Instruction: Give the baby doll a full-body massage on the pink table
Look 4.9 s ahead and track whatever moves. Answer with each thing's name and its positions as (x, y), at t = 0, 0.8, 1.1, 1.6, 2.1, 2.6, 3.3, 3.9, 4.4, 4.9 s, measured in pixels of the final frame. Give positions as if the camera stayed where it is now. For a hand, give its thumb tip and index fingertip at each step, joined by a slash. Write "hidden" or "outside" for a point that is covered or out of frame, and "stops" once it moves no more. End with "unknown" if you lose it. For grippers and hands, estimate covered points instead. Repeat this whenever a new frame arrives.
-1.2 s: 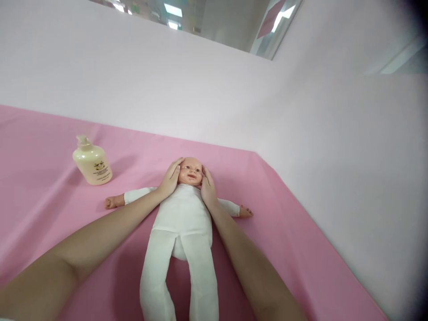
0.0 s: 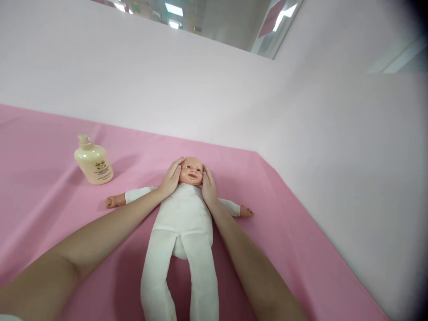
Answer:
left hand: (180, 165)/(184, 159) (184, 167)/(186, 159) (180, 165)/(185, 159) (181, 165)/(185, 159) (185, 168)/(185, 159) (179, 166)/(185, 160) (185, 168)/(186, 160) (189, 173)/(187, 160) (181, 166)/(186, 160) (187, 171)/(186, 160)

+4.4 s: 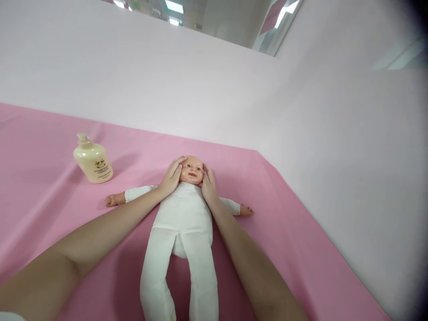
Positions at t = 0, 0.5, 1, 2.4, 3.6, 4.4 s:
left hand: (181, 164)/(186, 159) (187, 170)/(186, 158) (190, 173)/(187, 158) (191, 177)/(187, 159) (191, 175)/(187, 158) (189, 172)/(187, 158)

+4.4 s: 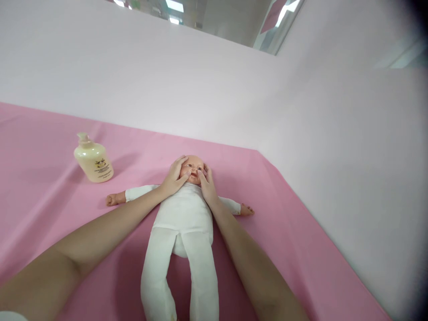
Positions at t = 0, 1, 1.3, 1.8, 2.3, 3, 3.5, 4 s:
left hand: (189, 172)/(188, 158) (189, 172)/(188, 158) (182, 167)/(187, 158) (186, 168)/(187, 158) (181, 163)/(187, 159) (191, 176)/(187, 158) (187, 172)/(187, 158) (182, 167)/(187, 158)

